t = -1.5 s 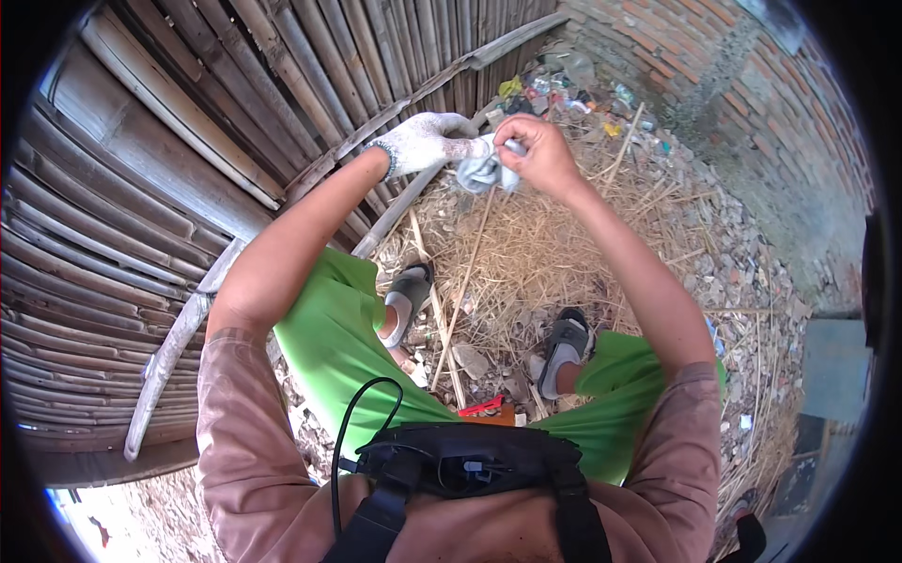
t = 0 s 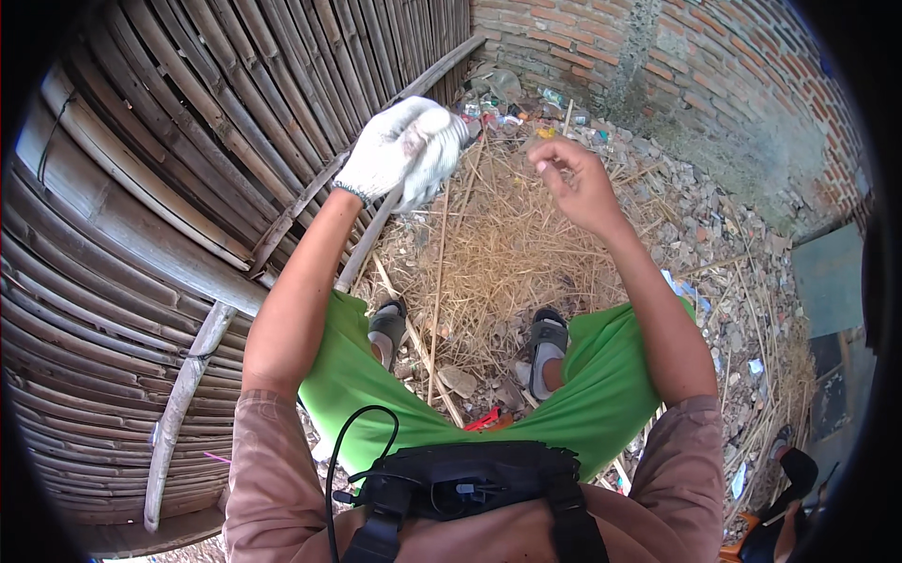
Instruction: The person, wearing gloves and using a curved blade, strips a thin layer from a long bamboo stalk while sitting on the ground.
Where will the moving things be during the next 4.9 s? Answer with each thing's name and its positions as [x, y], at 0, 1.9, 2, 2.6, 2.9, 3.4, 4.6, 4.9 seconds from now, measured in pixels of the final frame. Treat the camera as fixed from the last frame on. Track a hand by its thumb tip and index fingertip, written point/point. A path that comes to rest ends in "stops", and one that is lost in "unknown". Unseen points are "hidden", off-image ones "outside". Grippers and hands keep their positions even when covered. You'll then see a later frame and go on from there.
left hand: [440, 122]/[445, 120] [501, 172]/[496, 165] [504, 175]/[497, 167] [529, 178]/[519, 164] [517, 167]/[506, 155] [514, 186]/[511, 165] [505, 180]/[502, 164] [483, 202]/[489, 191]
right hand: [537, 182]/[527, 171] [497, 174]/[489, 171] [501, 166]/[492, 163] [509, 125]/[492, 122] [499, 96]/[475, 98] [490, 88]/[464, 112] [445, 191]/[447, 174] [450, 228]/[454, 210]

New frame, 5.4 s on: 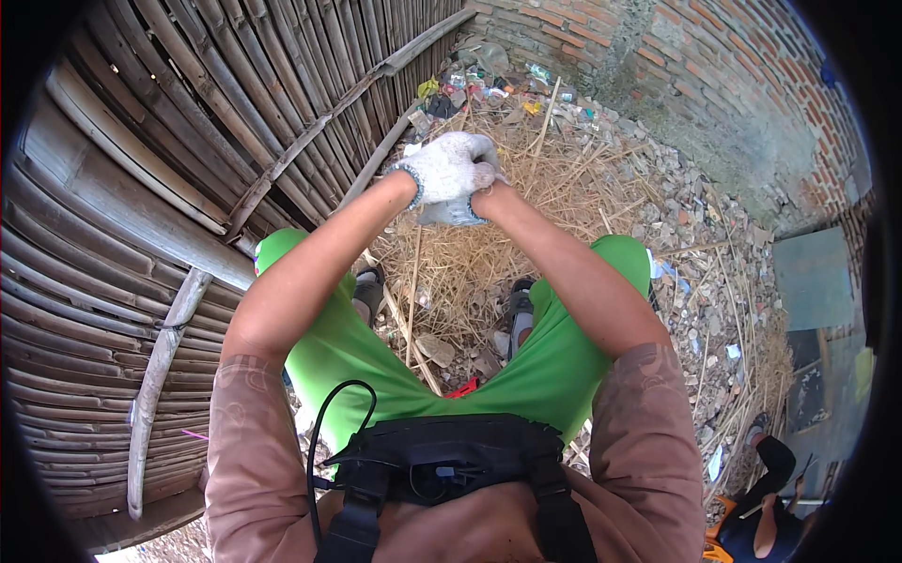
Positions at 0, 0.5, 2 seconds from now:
left hand: [488, 177]/[487, 171] [533, 172]/[514, 152] [427, 85]/[433, 81]
right hand: [439, 221]/[442, 184] [456, 125]/[449, 123] outside

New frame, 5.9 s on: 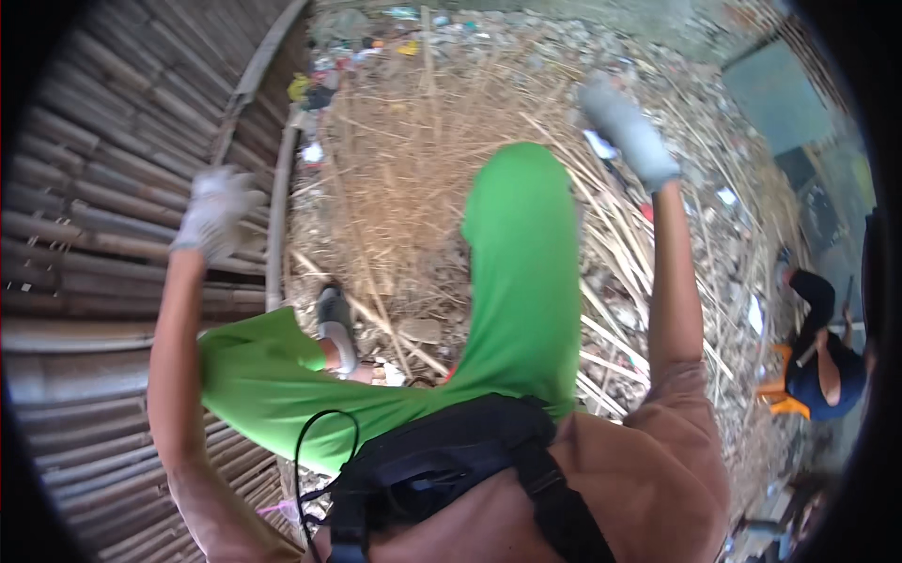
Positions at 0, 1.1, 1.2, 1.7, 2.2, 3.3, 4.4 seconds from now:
left hand: [289, 194]/[279, 158] [401, 121]/[384, 67] [340, 162]/[328, 143] [225, 227]/[227, 212] [236, 222]/[241, 208] [229, 240]/[232, 226] [226, 229]/[231, 218]
right hand: [647, 113]/[632, 85] outside/[393, 23] [578, 41]/[516, 51] [630, 329]/[635, 333] [641, 327]/[653, 326] [650, 309]/[652, 305] [617, 325]/[625, 320]

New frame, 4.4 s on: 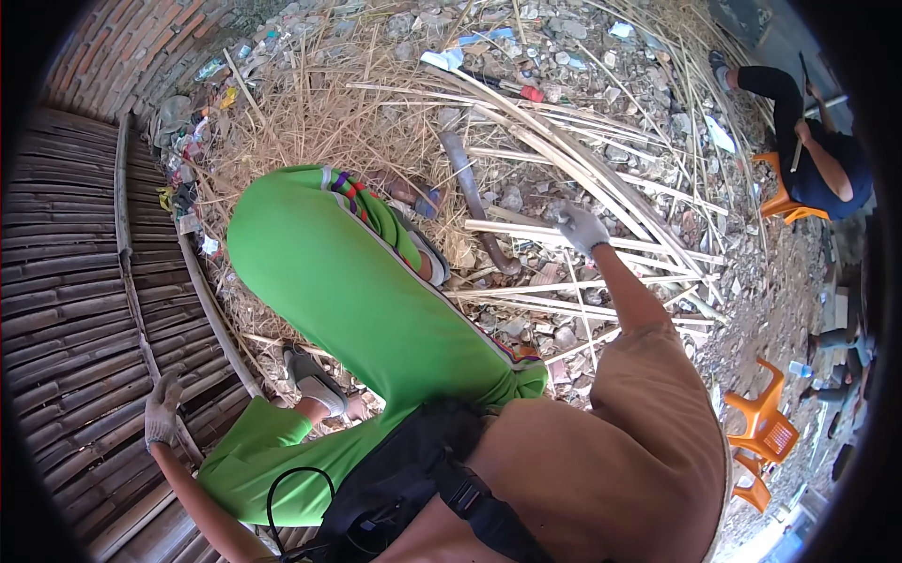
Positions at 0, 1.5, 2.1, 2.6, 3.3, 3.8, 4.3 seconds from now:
flat split bamboo strip: [599, 246] [591, 257] [537, 51] [101, 382] [164, 351] [165, 363] [155, 383]
left hand: [174, 389]/[173, 376] [174, 390]/[171, 376] [152, 376]/[151, 358] [78, 398]/[75, 358] [111, 414]/[108, 393] [120, 387]/[123, 367] [119, 398]/[119, 382]
right hand: [554, 226]/[562, 215] [589, 262]/[593, 249] [556, 76]/[571, 77] [137, 351]/[133, 308] [460, 179]/[469, 160] [442, 192]/[462, 170] [452, 207]/[471, 186]

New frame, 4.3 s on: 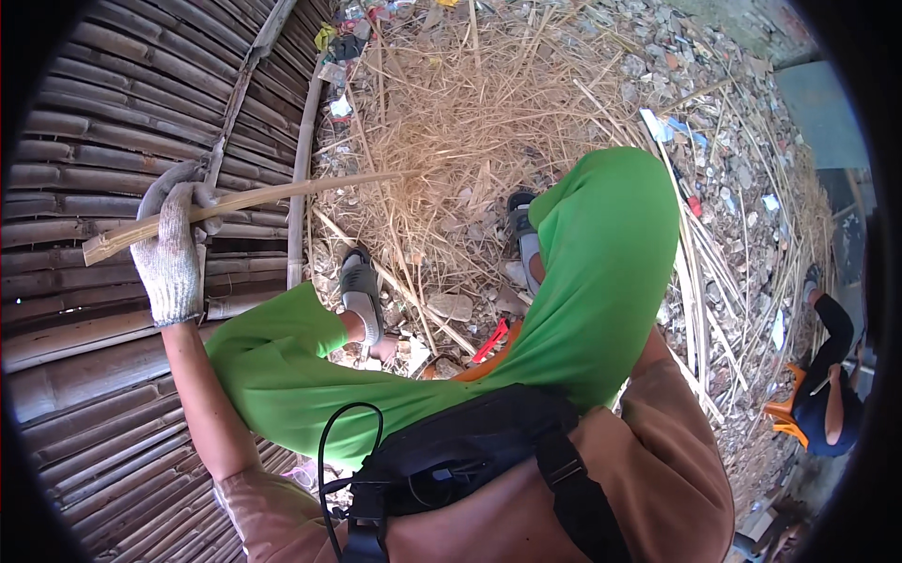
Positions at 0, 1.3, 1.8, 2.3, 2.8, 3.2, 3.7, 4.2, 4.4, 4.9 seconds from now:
flat split bamboo strip: [247, 200] [249, 205] [259, 212] [257, 216] [248, 252] [282, 254] [252, 268] [252, 263] [259, 271] [254, 277]
machete with curved brown handle: hidden hidden [789, 54] [449, 84] [324, 237] [331, 253] [288, 267] [285, 261] [298, 254] [306, 250]
left hand: [184, 184]/[193, 166] [189, 159]/[205, 128] [186, 155]/[202, 127] [134, 162]/[148, 137] [168, 230]/[177, 191] [195, 250]/[208, 222] [156, 277]/[162, 234] [180, 270]/[183, 232] [202, 277]/[206, 242] [195, 279]/[194, 247]
right hand: [591, 244]/[612, 238] [683, 231]/[688, 227] [781, 82]/[768, 65] [474, 123]/[457, 92] [387, 273]/[380, 242] [382, 280]/[394, 271] [361, 319]/[364, 294] [350, 299]/[351, 279] [367, 292]/[370, 275] [370, 279]/[388, 273]

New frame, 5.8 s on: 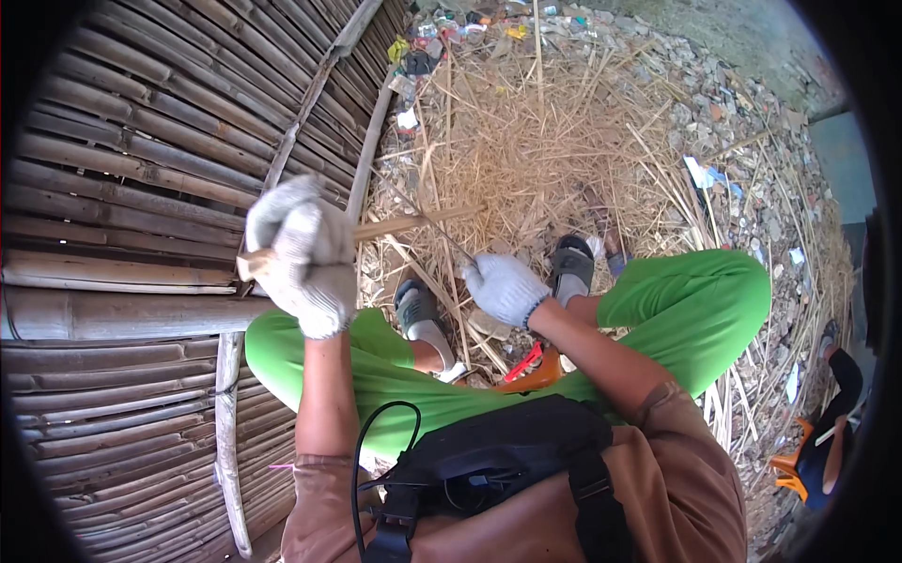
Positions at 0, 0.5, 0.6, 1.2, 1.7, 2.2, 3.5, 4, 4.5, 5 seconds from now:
flat split bamboo strip: [369, 231] [368, 231] [368, 231] [350, 244] [351, 244] [359, 236] [371, 232] [368, 227] [371, 220] [363, 224]
machete with curved brown handle: [437, 229] [453, 228] [398, 251] [392, 245] [442, 232] [465, 228] [477, 238] [490, 244] [506, 240] [514, 239]
left hand: [304, 216]/[304, 183] [289, 224]/[293, 187] [280, 221]/[285, 186] [274, 231]/[276, 202] [274, 235]/[278, 200] [288, 229]/[287, 190] [295, 247]/[299, 207] [284, 238]/[291, 200] [272, 225]/[283, 188] [259, 230]/[270, 193]
right hand: [467, 267]/[479, 274] [478, 271]/[491, 283] [433, 272]/[444, 280] [432, 282]/[445, 281] [465, 271]/[477, 277] [486, 256]/[497, 264] [499, 273]/[505, 274] [501, 277]/[506, 280] [504, 274]/[511, 269] [524, 289]/[527, 284]

